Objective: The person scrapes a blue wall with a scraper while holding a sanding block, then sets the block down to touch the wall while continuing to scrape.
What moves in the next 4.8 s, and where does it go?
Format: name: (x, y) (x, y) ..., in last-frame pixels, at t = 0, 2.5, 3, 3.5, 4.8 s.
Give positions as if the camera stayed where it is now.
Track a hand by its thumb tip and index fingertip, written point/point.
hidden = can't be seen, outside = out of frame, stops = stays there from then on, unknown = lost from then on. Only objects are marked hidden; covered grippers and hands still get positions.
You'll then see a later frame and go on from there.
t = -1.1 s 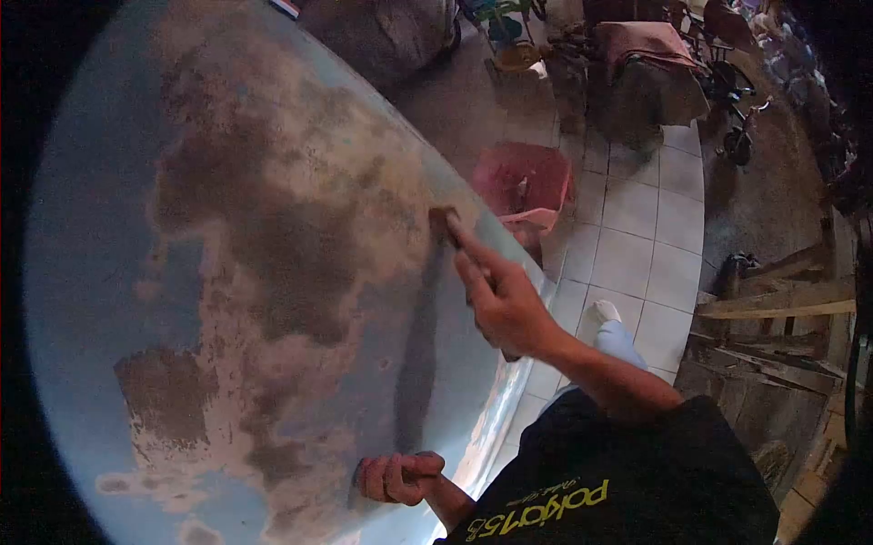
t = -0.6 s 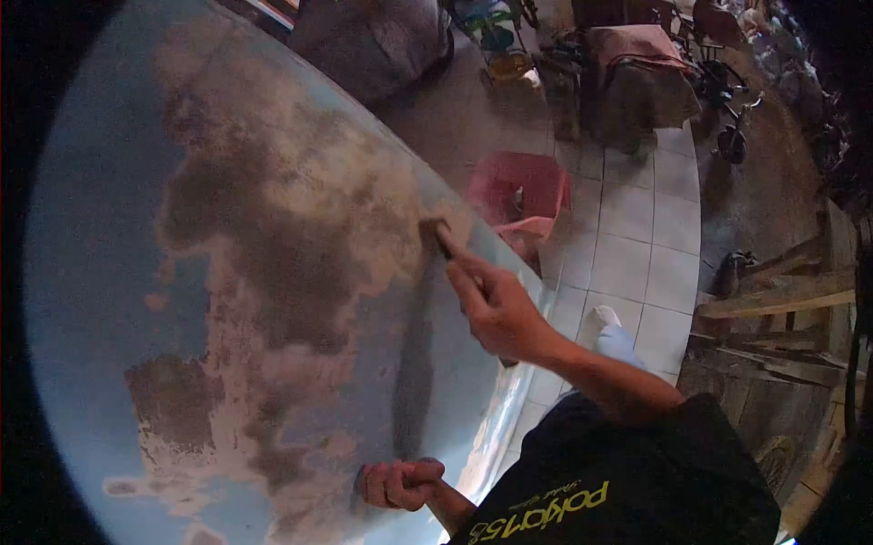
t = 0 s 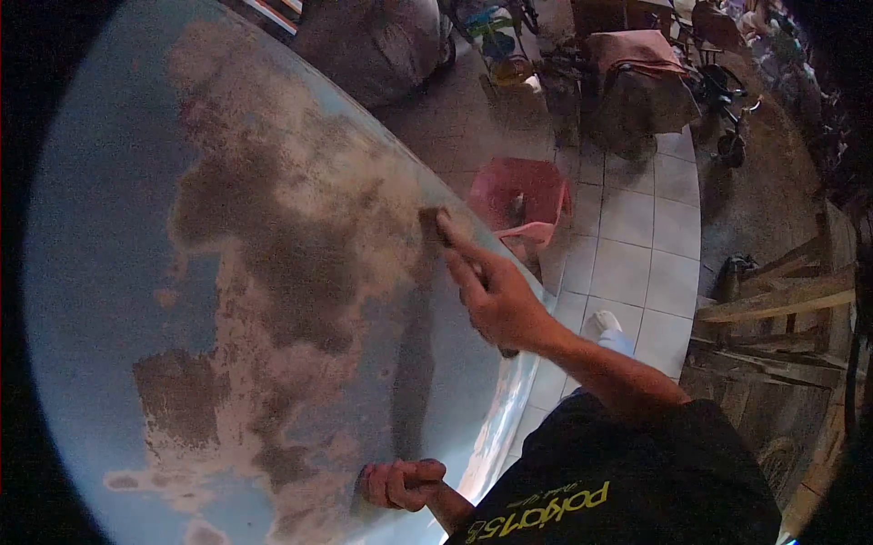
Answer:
metal scraper with brown handle: (467, 263) (454, 234) (453, 246) (464, 236) (485, 264)
right hand: (451, 256)/(444, 218) (443, 225)/(436, 191) (442, 240)/(432, 218) (455, 244)/(448, 215) (471, 258)/(466, 235)

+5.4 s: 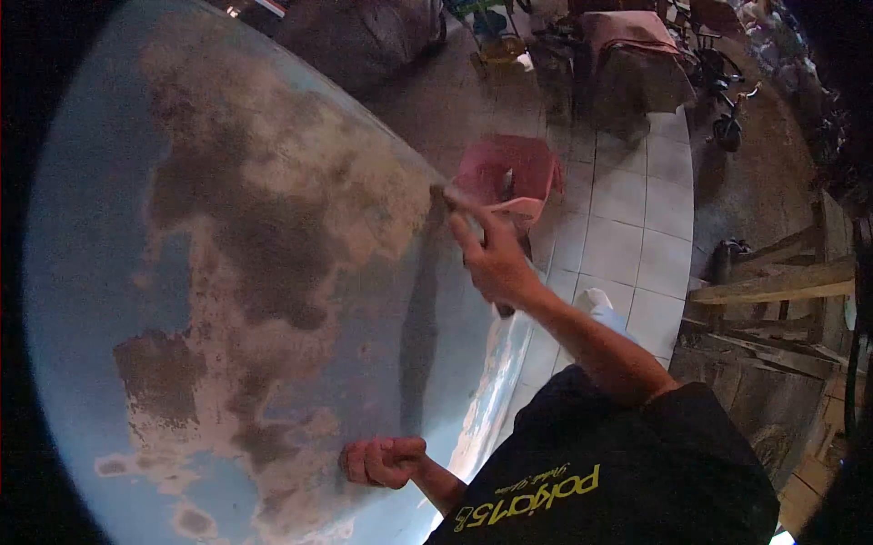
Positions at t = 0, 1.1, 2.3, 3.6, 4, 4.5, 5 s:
metal scraper with brown handle: (469, 232) (479, 252) (467, 292) (473, 282) (475, 264) (466, 302) (463, 314)
right hand: (454, 229)/(448, 207) (466, 235)/(459, 216) (453, 291)/(445, 266) (461, 266)/(456, 243) (462, 266)/(459, 250) (450, 298)/(443, 271) (451, 305)/(444, 282)

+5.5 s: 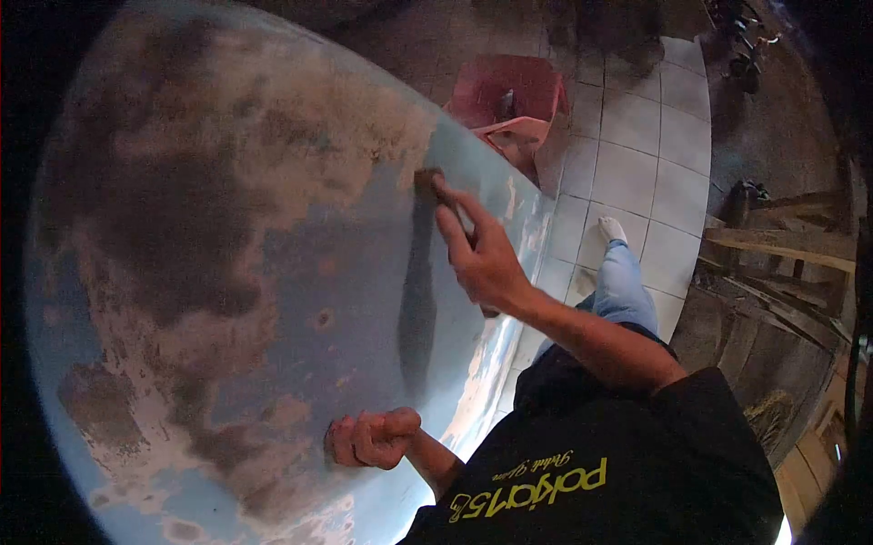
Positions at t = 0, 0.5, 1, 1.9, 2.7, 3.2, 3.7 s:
metal scraper with brown handle: (461, 223) (468, 218) (466, 246) (470, 209) (466, 238) (456, 252) (461, 207)
right hand: (443, 226)/(436, 198) (450, 209)/(443, 184) (445, 240)/(437, 202) (449, 206)/(442, 178) (446, 226)/(440, 191) (437, 248)/(430, 208) (442, 207)/(437, 176)

